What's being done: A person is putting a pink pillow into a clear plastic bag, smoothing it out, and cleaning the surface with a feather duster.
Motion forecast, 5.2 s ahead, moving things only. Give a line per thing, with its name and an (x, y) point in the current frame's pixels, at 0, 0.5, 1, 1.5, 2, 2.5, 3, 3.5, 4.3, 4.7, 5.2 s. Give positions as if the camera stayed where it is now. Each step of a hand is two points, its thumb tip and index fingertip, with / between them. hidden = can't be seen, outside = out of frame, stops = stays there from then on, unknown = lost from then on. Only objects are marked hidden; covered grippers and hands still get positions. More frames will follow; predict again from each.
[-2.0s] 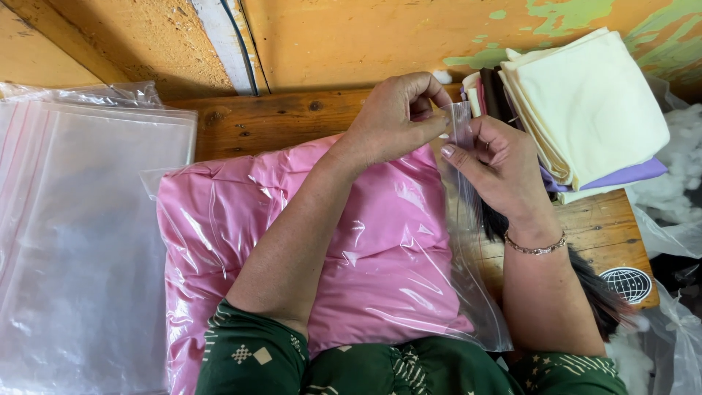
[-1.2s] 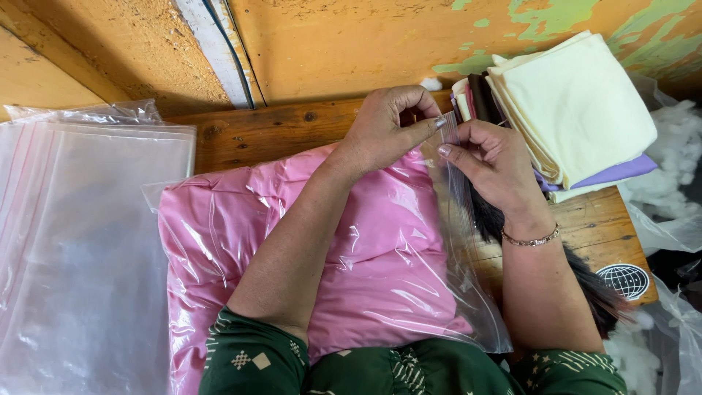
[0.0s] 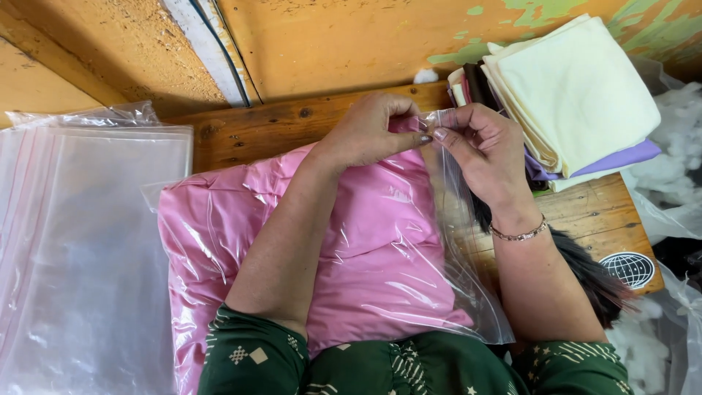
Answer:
pink pillow in clear zip bag: (331, 258) (333, 246) (330, 248) (329, 246) (327, 248) (332, 247) stops
left hand: (424, 138)/(422, 131) (432, 146)/(430, 138) (429, 122)/(428, 116) (424, 119)/(423, 121) (436, 130)/(415, 133) (434, 127)/(433, 123) (425, 126)/(422, 128) (428, 116)/(418, 119) (430, 140)/(428, 132) (430, 140)/(434, 132) (424, 123)/(425, 85)
right hand: (437, 123)/(439, 117) (441, 117)/(444, 116) (437, 155)/(441, 159) (437, 148)/(442, 148) (435, 148)/(438, 148) (431, 139)/(438, 134) (433, 142)/(434, 134) (434, 146)/(435, 143) (433, 152)/(437, 153) (431, 143)/(434, 143) (436, 155)/(447, 167)

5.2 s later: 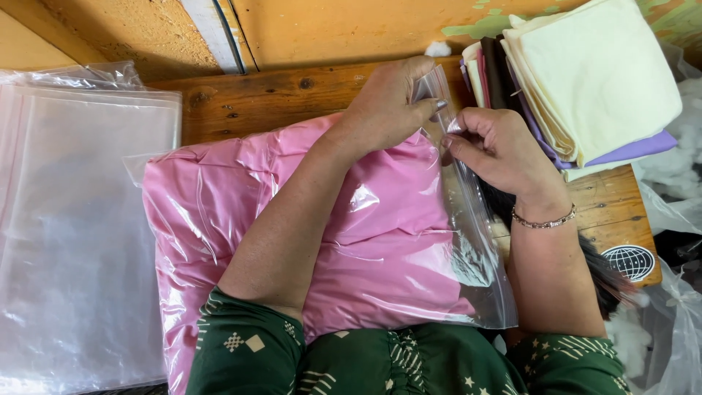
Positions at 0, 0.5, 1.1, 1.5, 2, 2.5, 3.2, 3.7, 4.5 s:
pink pillow in clear zip bag: (332, 230) (324, 231) (324, 231) (314, 235) (303, 238) (311, 243) stops
left hand: (438, 105)/(441, 63) (439, 115)/(428, 94) (443, 118)/(440, 111) (398, 95)/(410, 71) (381, 91)/(389, 63) (404, 102)/(405, 73) (402, 115)/(404, 86) (407, 116)/(401, 88) (415, 123)/(413, 92)
right hand: (448, 142)/(459, 155) (444, 166)/(458, 181) (436, 137)/(434, 146) (431, 166)/(439, 183) (429, 179)/(437, 190) (445, 193)/(444, 199) (475, 259)/(476, 269) (506, 319)/(500, 323) (509, 325)/(519, 338)

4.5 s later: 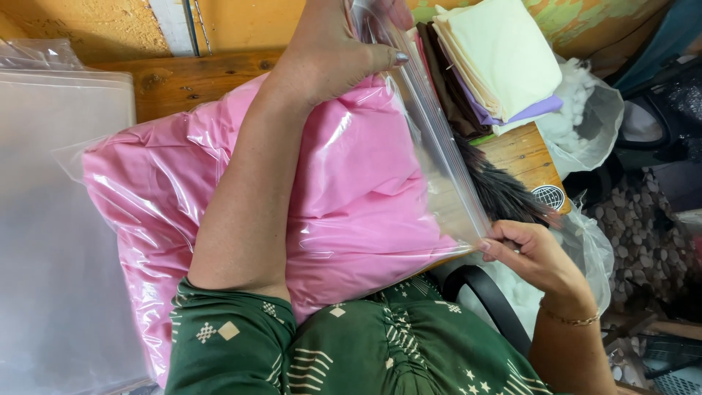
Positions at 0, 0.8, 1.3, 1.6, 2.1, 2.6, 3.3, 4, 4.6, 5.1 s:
left hand: (398, 59)/(399, 25) (395, 54)/(398, 27) (398, 57)/(396, 26) (401, 58)/(401, 28) (396, 58)/(403, 28) (405, 61)/(401, 30) (406, 67)/(406, 38) (421, 63)/(413, 31) (412, 61)/(401, 34) (416, 63)/(410, 34)
right hand: (483, 246)/(491, 256) (466, 206)/(467, 207) (460, 192)/(459, 189) (460, 189)/(458, 188) (453, 173)/(453, 173) (454, 174)/(445, 181) (450, 180)/(444, 181) (462, 188)/(469, 207) (483, 266)/(487, 283) (476, 239)/(476, 228)

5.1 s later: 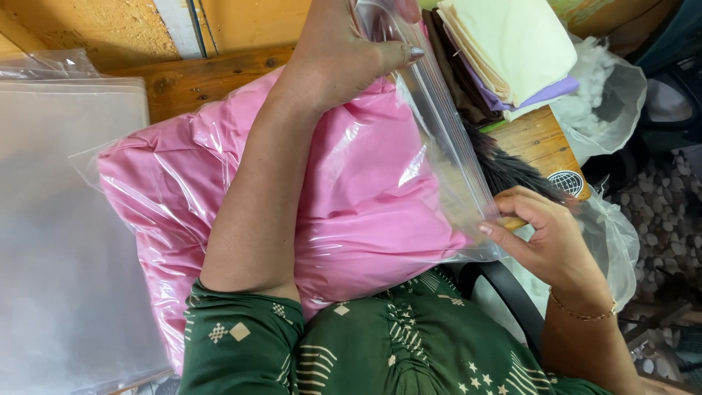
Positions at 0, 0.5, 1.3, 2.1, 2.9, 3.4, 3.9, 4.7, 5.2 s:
left hand: (416, 51)/(408, 22) (408, 44)/(405, 17) (408, 45)/(408, 16) (413, 47)/(410, 21) (412, 47)/(407, 18) (419, 51)/(414, 27) (419, 50)/(414, 25) (425, 58)/(417, 25) (420, 62)/(426, 37)
right hand: (486, 228)/(486, 217) (491, 239)/(489, 237) (490, 231)/(491, 225) (459, 178)/(460, 158) (466, 168)/(449, 113) (446, 145)/(451, 138) (446, 137)/(445, 119) (436, 113)/(442, 117) (435, 102)/(440, 104)

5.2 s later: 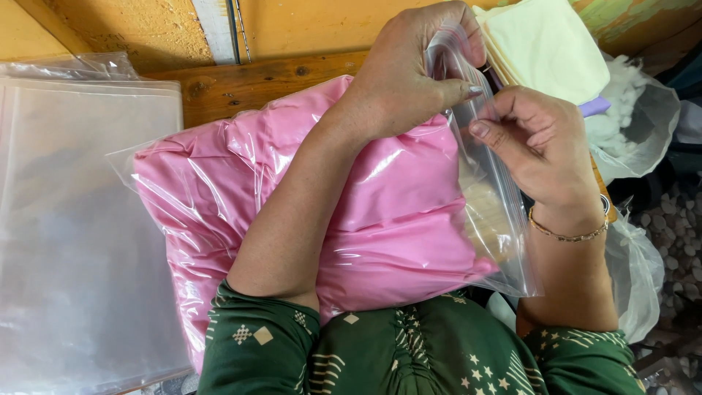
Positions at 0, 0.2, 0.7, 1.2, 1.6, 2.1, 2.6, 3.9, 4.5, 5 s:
pink pillow in clear zip bag: (342, 208) (341, 209) (340, 210) (345, 205) (351, 206) (341, 202) (344, 204) (333, 214) (335, 220) (327, 210)
left hand: (464, 89)/(474, 67) (467, 86)/(484, 53) (466, 75)/(437, 65) (481, 64)/(450, 77) (489, 54)/(450, 73) (469, 28)/(434, 67) (473, 37)/(430, 79) (445, 49)/(421, 63) (460, 69)/(443, 76) (442, 44)/(454, 24)
right hand: (474, 127)/(478, 130) (475, 129)/(472, 128) (473, 106)/(477, 114) (474, 101)/(469, 111) (490, 192)/(487, 203) (504, 249)/(522, 269) (508, 256)/(535, 275) (519, 270)/(518, 285) (479, 131)/(482, 96) (451, 46)/(467, 58)

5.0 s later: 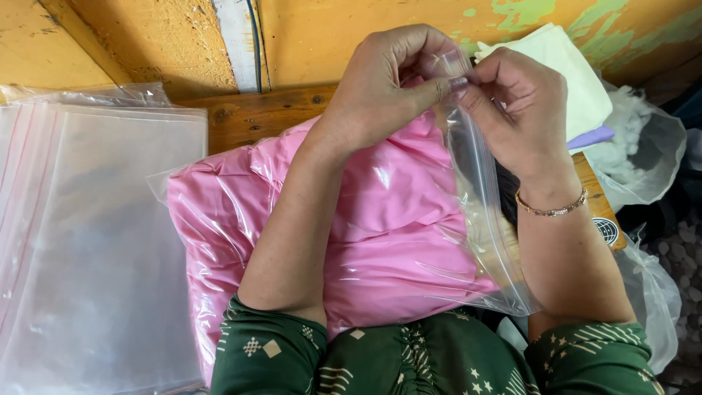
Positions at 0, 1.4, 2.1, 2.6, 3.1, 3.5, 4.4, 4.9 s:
pink pillow in clear zip bag: (340, 228) (342, 211) (352, 236) (340, 244) (362, 210) (345, 209) (351, 200) (345, 209)
dark feather duster: (508, 192) (508, 192) (508, 192) (508, 192) (508, 192) (518, 200) (466, 136) (438, 121)
right hand: (457, 83)/(472, 94) (512, 288)/(530, 306) (485, 282)/(501, 291) (479, 274)/(494, 269) (549, 187)/(544, 171) (541, 227)/(541, 212) (469, 156)/(468, 140) (440, 144)/(433, 133)

